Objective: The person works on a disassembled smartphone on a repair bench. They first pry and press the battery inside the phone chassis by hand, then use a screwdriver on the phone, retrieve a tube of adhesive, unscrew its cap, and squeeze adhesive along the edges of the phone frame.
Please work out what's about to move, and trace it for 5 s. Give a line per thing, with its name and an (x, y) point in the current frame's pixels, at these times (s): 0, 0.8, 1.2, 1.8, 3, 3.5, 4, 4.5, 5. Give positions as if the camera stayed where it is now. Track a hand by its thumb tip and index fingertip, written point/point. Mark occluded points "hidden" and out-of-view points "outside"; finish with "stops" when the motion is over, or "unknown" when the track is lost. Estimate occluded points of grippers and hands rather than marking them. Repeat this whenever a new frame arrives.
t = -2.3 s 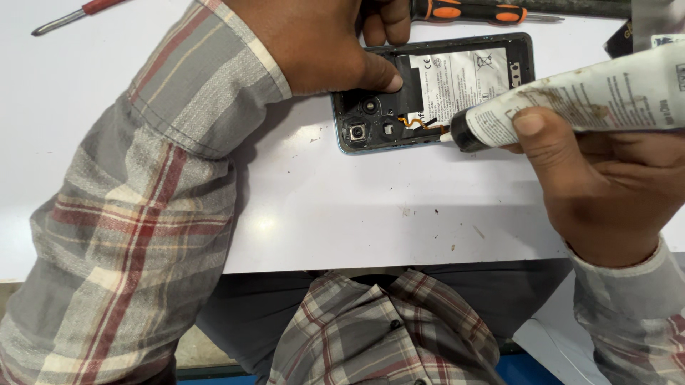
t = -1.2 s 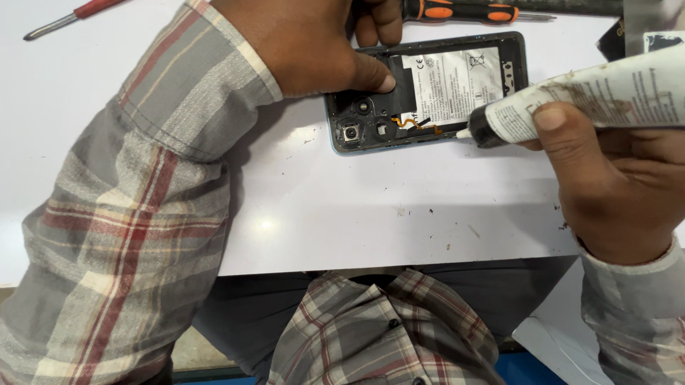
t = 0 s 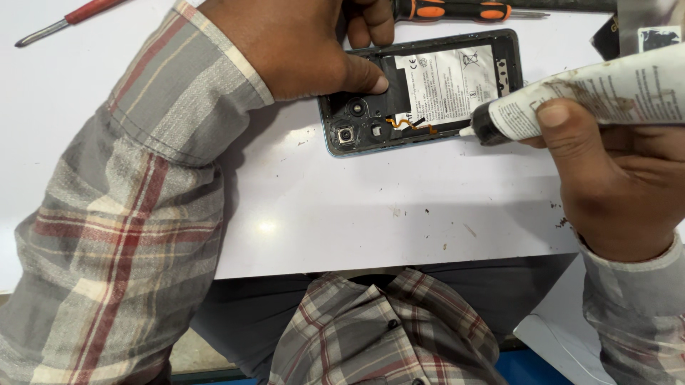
white adhesive tube: (604, 94) (615, 93) (625, 92) (621, 94) (626, 98) (653, 90) (661, 92) (656, 92) (664, 87)
left hand: (381, 87)/(374, 41) (382, 86)/(375, 39) (382, 86)/(375, 42) (383, 85)/(379, 39) (374, 91)/(367, 52) (375, 89)/(369, 48) (369, 90)/(365, 51) stops
right hand: (548, 104)/(551, 100) (565, 102)/(566, 96) (577, 103)/(580, 97) (561, 109)/(565, 101) (574, 110)/(578, 100) (607, 98)/(608, 98) (603, 106)/(607, 95) (589, 114)/(587, 101) (609, 100)/(602, 98)

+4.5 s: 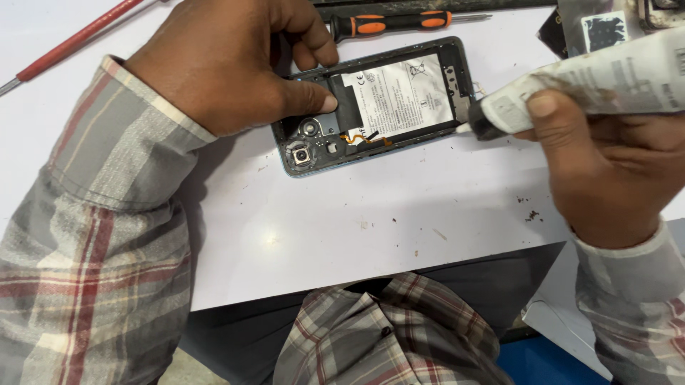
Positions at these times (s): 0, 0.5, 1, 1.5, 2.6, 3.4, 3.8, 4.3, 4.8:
opened smartphone with exposed battery: (374, 107) (370, 106) (375, 97) (355, 126) stops
white adhesive tube: (599, 82) (608, 76) (671, 50) (606, 118) (575, 131) (580, 100) (577, 138) (572, 153) (562, 180)
left hand: (323, 109)/(315, 70) (326, 106)/(316, 68) (394, 159)/(383, 31) (358, 195)/(389, 72) (362, 183)/(390, 62) (359, 187)/(390, 64) (360, 188)/(392, 66) stops
right hand: (540, 109)/(538, 96) (557, 93)/(554, 91) (649, 64)/(611, 86) (553, 123)/(559, 124) (522, 126)/(539, 126) (530, 109)/(543, 102) (524, 137)/(540, 135) (515, 150)/(531, 146) (508, 171)/(519, 158)

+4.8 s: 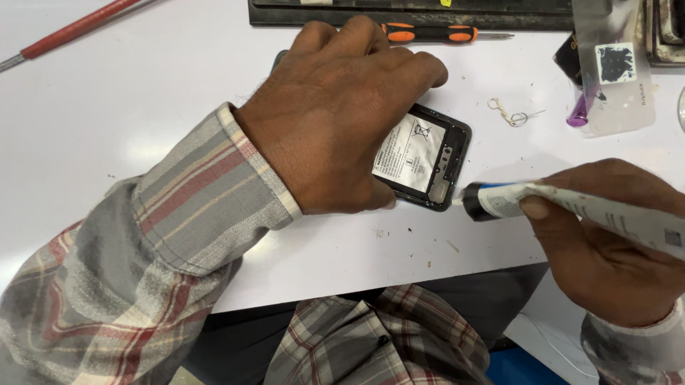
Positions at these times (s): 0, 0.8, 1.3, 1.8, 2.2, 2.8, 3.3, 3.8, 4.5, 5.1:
opened smartphone with exposed battery: (381, 140) (380, 140) (379, 140) (380, 140) (380, 139) (379, 138) (376, 136) (369, 130) stops
white adhesive tube: (589, 207) (584, 212) (590, 194) (607, 130) (608, 111) (602, 96) (595, 94) (587, 104) (572, 83) (569, 77)
left hand: (381, 199)/(429, 77) (379, 201)/(428, 80) (378, 202)/(428, 81) (378, 201)/(428, 79) (380, 202)/(429, 79) (381, 198)/(435, 76) (377, 198)/(426, 83) (353, 185)/(402, 56) (367, 179)/(406, 56) (362, 183)/(403, 57)
right hand: (533, 194)/(545, 182) (519, 199)/(538, 186) (528, 181)/(543, 176) (547, 130)/(568, 128) (558, 115)/(571, 105) (544, 110)/(559, 89) (537, 111)/(558, 88) (511, 118)/(546, 85) (492, 101)/(519, 69) (489, 90)/(522, 62)

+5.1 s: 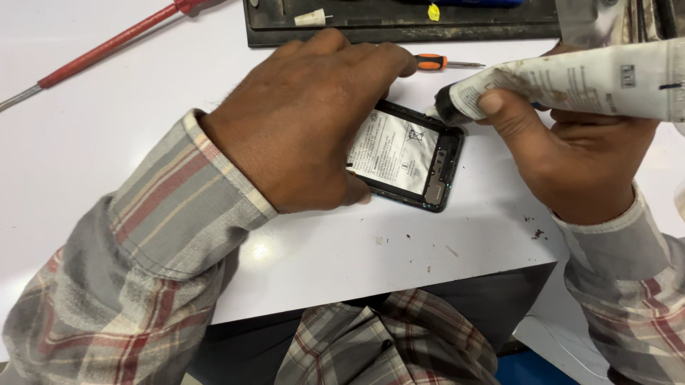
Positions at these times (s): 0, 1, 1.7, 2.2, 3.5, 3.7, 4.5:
opened smartphone with exposed battery: (366, 140) (339, 20) (306, 47) (337, 41) outside (416, 11) (412, 9)
white adhesive tube: (565, 83) outside (590, 2) (582, 3) (562, 27) (561, 23) (576, 29)
left hand: (365, 193)/(401, 69) (353, 97)/outside (256, 36)/outside (330, 90)/outside (373, 23)/outside (367, 35)/outside (358, 37)/outside
right hand: (487, 98)/(518, 70) outside (547, 5)/(529, 14) outside (466, 45)/(486, 41) (462, 42)/(480, 38) (486, 39)/(508, 31)

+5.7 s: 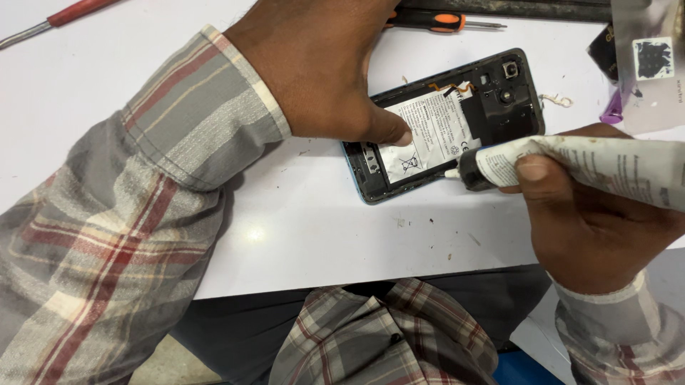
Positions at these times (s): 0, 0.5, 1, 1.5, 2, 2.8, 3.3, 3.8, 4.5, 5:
opened smartphone with exposed battery: (442, 126) (437, 127) (435, 127) (434, 127) (432, 128) (432, 127) (431, 127) (426, 127) (407, 130) (390, 131)
white adhesive tube: (586, 165) (590, 166) (597, 162) (604, 156) (605, 157) (603, 146) (608, 143) (611, 142) (595, 148) (579, 145)
left hand: (397, 143)/(406, 16) (392, 138)/(406, 6) (388, 139)/(411, 1) (387, 140)/(408, 2) (384, 140)/(405, 5) (384, 140)/(403, 2) (384, 138)/(399, 1) (377, 138)/(398, 2) (369, 120)/outside (334, 216)/(308, 81)
right hand: (523, 154)/(539, 154) (527, 153)/(541, 150) (536, 151)/(550, 145) (551, 147)/(562, 147) (546, 149)/(558, 146) (524, 155)/(553, 136) (538, 149)/(559, 134) (543, 147)/(562, 131) (509, 152)/(539, 137) (490, 147)/(518, 130)

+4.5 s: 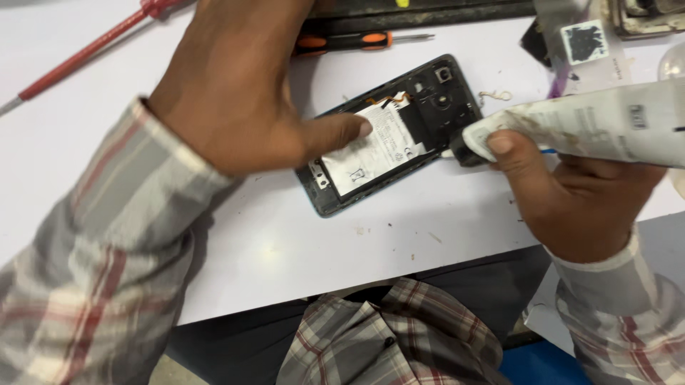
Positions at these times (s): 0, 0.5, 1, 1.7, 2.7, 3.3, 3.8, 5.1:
opened smartphone with exposed battery: (385, 136) (372, 138) (368, 137) (371, 137) (370, 136) (370, 136) (370, 136) (351, 119)
white adhesive tube: (578, 127) (561, 126) (559, 130) (585, 121) (593, 117) (601, 111) (601, 89) (566, 39)
left hand: (349, 131)/outside (331, 227)/(285, 103) (325, 225)/(277, 109) (326, 224)/(281, 107) (324, 221)/(276, 106) (323, 220)/(275, 104) (324, 219)/(277, 103) (290, 195)/(249, 80)
right hand: (494, 142)/(522, 123) (473, 141)/(499, 120) (475, 138)/(499, 121) (502, 133)/(521, 117) (513, 128)/(535, 105) (529, 121)/(590, 90) (523, 105)/(554, 82) (498, 60)/(501, 56)

